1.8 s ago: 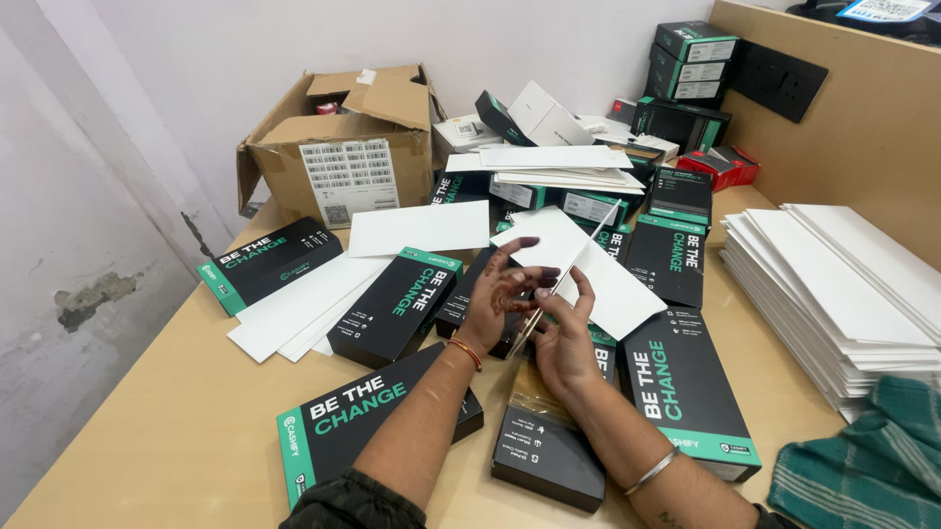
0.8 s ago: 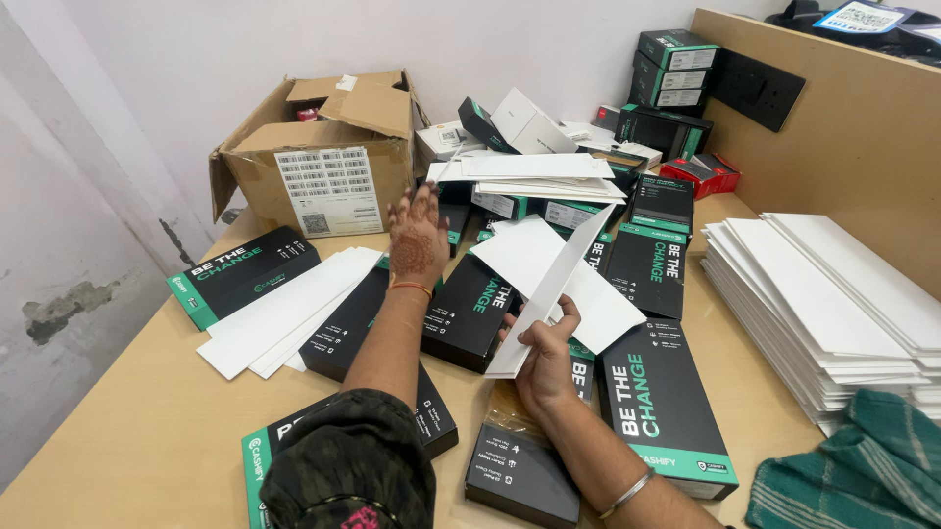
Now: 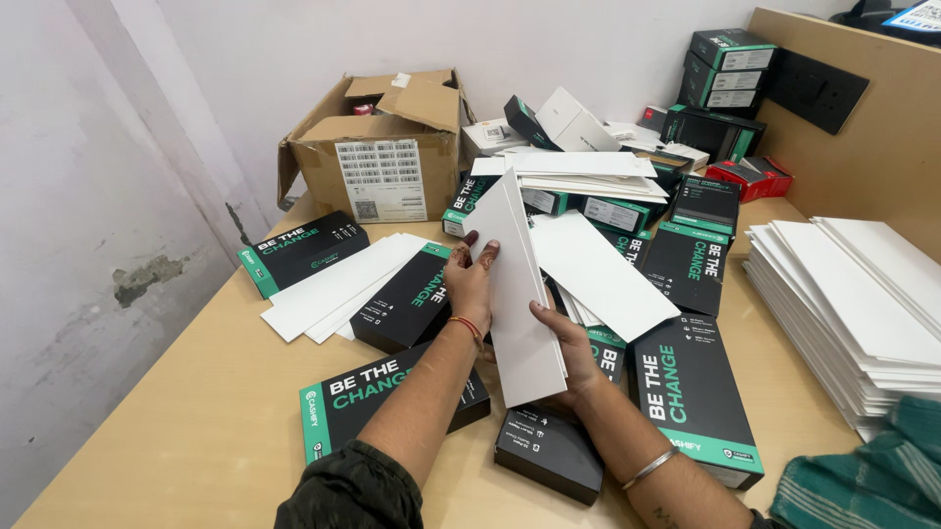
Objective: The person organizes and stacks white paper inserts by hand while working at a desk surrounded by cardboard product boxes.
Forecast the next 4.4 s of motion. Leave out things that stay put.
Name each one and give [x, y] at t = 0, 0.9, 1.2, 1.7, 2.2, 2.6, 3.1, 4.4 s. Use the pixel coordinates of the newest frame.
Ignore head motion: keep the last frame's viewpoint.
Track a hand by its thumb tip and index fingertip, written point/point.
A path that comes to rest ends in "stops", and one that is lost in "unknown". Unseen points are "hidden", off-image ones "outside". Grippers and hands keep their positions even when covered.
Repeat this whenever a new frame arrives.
bundle of white paper inserts: [518, 291] [498, 297] [521, 287] [530, 286] [528, 289] [518, 278] [476, 264] [418, 259]
white paper insert: [338, 287] [338, 287] [338, 287] [338, 287] [352, 283] [366, 233] [459, 264] hidden
left hand: [496, 242]/[481, 231] [484, 223]/[446, 218] [424, 272]/[392, 278] [387, 278]/[371, 271] [381, 303]/[344, 284] [342, 231]/[341, 238] [461, 252]/[489, 251] [410, 245]/[435, 246]
right hand: [536, 305]/[500, 312] [513, 325]/[481, 314] [541, 291]/[505, 290] [551, 286]/[517, 287] [544, 289]/[518, 289] [520, 323]/[520, 283] [456, 324]/[483, 265] [469, 329]/[471, 293]

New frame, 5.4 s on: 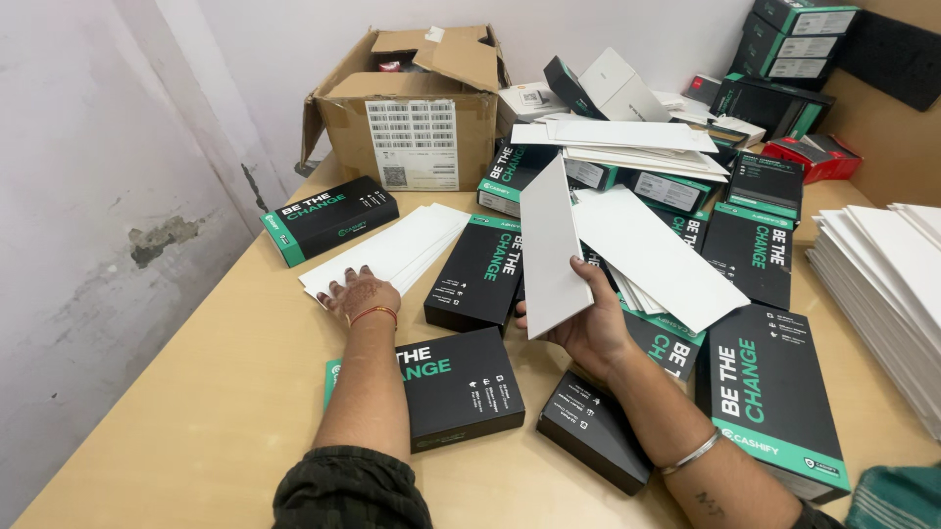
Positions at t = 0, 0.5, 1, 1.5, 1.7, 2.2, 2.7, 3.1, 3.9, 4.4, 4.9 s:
bundle of white paper inserts: [553, 247] [551, 253] [549, 246] [516, 226] [512, 228] [510, 233] [512, 220] [532, 219] [537, 234] [541, 237] [527, 218]
white paper insert: [375, 256] [379, 259] [453, 183] [510, 228] hidden hidden hidden hidden hidden hidden hidden
white paper insert: hidden hidden [376, 255] [376, 255] [376, 255] [376, 255] [376, 255] [376, 255] [393, 261] [391, 264] [443, 205]
left hand: [380, 282]/[363, 269] [421, 292]/[351, 270] [439, 226]/[455, 216] [513, 255]/[524, 246] [514, 258]/[516, 242] [521, 270]/[523, 253] [524, 263]/[523, 246] [419, 254]/[398, 236] [413, 289]/[364, 259] [420, 278]/[357, 268] [428, 226]/[442, 212]
right hand: [578, 260]/[530, 276] [580, 260]/[530, 278] [561, 268]/[546, 262] [515, 311]/[529, 259] [512, 316]/[520, 261] [517, 312]/[525, 261] [521, 309]/[527, 264] [555, 278]/[545, 257] [557, 276]/[551, 264] [558, 276]/[554, 265] [541, 291]/[546, 257]

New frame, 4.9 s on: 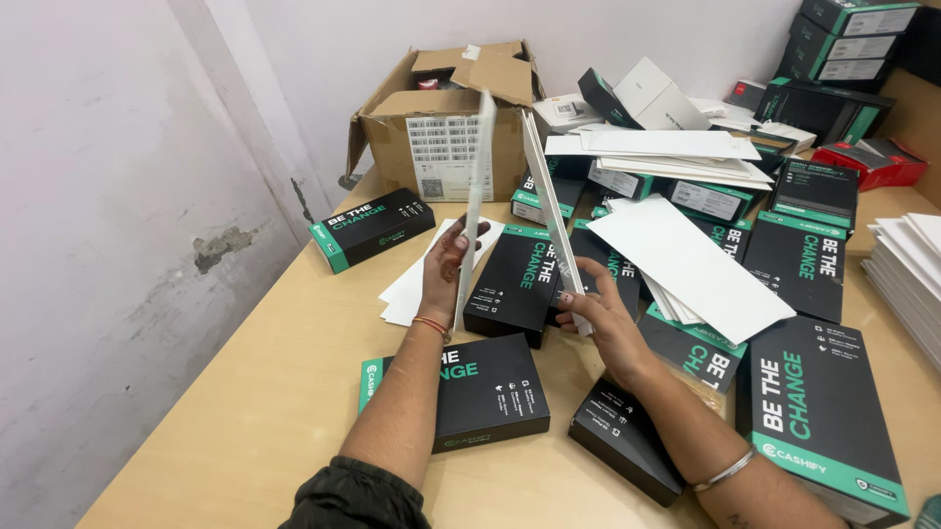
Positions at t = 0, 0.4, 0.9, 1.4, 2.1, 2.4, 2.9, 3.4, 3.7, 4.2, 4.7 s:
bundle of white paper inserts: [556, 225] [539, 208] [507, 235] [507, 245] [555, 257] [563, 261] [567, 266] [550, 233] [528, 236] [527, 244] [504, 253]
white paper insert: [473, 213] [490, 231] [500, 235] hidden hidden hidden hidden hidden hidden hidden hidden
white paper insert: [425, 272] [425, 272] [425, 272] [425, 272] [425, 272] [427, 264] [434, 216] [532, 237] hidden hidden hidden
left hand: [460, 233]/[473, 220] [491, 238]/[512, 235] [512, 249]/[525, 248] [514, 251]/[528, 255] [476, 237]/[467, 246] [466, 301]/[408, 266] [453, 252]/[399, 238] [530, 258]/[548, 267] [540, 277]/[549, 267] [549, 291]/[546, 268] [517, 256]/[528, 254]
right hand: [569, 296]/[575, 263] [565, 299]/[570, 262] [556, 307]/[550, 275] [560, 313]/[551, 282] [576, 291]/[572, 273] [584, 279]/[571, 288] [587, 275]/[562, 301] [562, 302]/[569, 263] [551, 308]/[550, 271] [551, 319]/[552, 276] [546, 332]/[554, 283]

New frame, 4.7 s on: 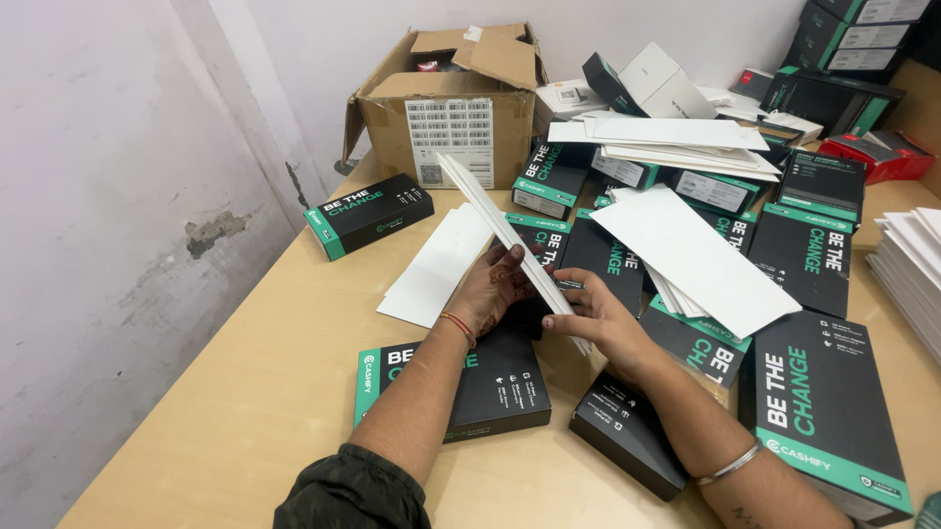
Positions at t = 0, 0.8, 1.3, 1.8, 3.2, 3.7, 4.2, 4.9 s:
bundle of white paper inserts: [506, 242] [526, 249] [576, 252] [569, 245] [542, 224] [516, 236] [510, 239] [533, 241]
white paper insert: [432, 266] [432, 266] [432, 266] [436, 258] [533, 224] hidden hidden hidden
left hand: [520, 246]/[530, 244] [523, 240]/[535, 263] [438, 256]/[413, 236] [456, 287]/[407, 277] [548, 272]/[552, 262] [543, 260]/[542, 252] [527, 244]/[539, 255] [540, 256]/[551, 264]
right hand: [548, 324]/[556, 275] [553, 312]/[554, 283] [602, 270]/[576, 279] [592, 274]/[585, 254] [550, 314]/[566, 260] [549, 322]/[554, 274] [543, 331]/[551, 277] [553, 319]/[561, 271]

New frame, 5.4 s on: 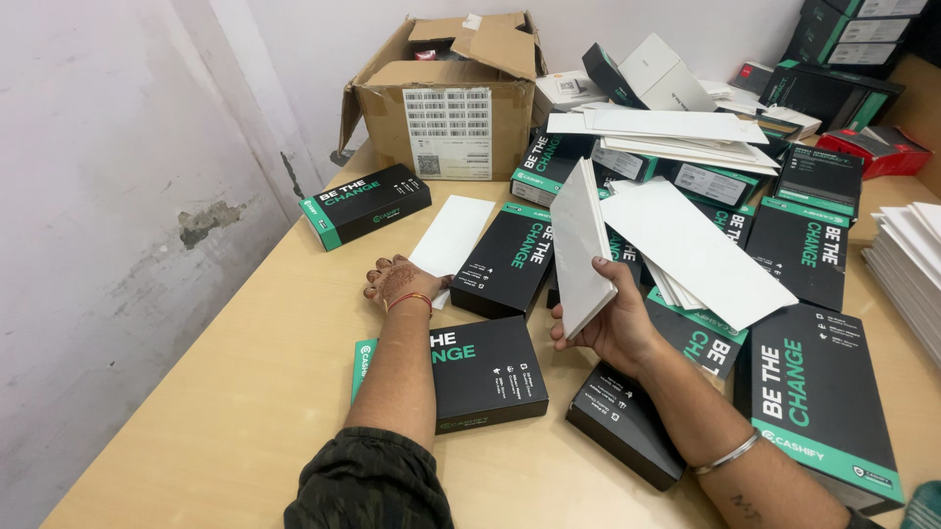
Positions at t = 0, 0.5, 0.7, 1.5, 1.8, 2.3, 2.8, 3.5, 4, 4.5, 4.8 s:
bundle of white paper inserts: [582, 250] [571, 247] [573, 246] [538, 224] [500, 249] [515, 242] [503, 247] [514, 251] [851, 230] outside outside
white paper insert: [445, 247] [430, 229] [464, 152] [526, 232] hidden hidden hidden hidden hidden hidden hidden
left hand: [452, 281]/[398, 269] [434, 255]/[403, 245] [440, 213]/[433, 206] [534, 258]/[532, 242] [498, 228]/[528, 234] [519, 248]/[542, 248] [522, 241]/[547, 257] [503, 228]/[540, 237] [762, 207]/[804, 218] outside outside
right hand: [601, 262]/[558, 289] [589, 264]/[556, 288] [590, 264]/[559, 283] [544, 303]/[578, 250] [536, 327]/[568, 251] [538, 310]/[569, 253] [528, 328]/[549, 272] [538, 349]/[557, 281] [876, 347]/[925, 257] outside outside

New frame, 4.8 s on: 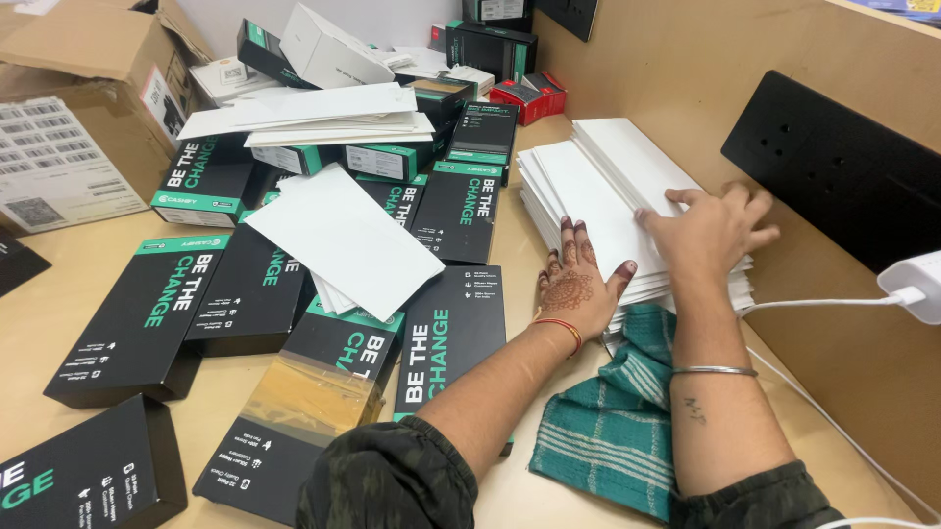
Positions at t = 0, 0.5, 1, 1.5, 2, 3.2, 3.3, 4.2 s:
white paper insert: [344, 240] [344, 240] [335, 251] [379, 239] [587, 196] [583, 211] hidden hidden
white paper insert: hidden hidden hidden hidden [354, 249] [465, 205] [527, 195] [582, 201]
white paper insert: hidden hidden hidden hidden hidden [358, 236] [358, 236] [402, 217]
left hand: [633, 266]/[576, 223] [563, 250]/[536, 212] [306, 269]/[303, 254] [352, 286]/[332, 266] [368, 300]/[352, 279] [394, 258]/[366, 248] [419, 255]/[383, 256] [486, 270]/[461, 237]
right hand: [639, 222]/[670, 197] [612, 211]/[644, 186] [353, 334]/[386, 284] [390, 295]/[408, 245] [587, 235]/[599, 223] [478, 287]/[515, 233] [520, 265]/[559, 224] [496, 236]/[501, 230]

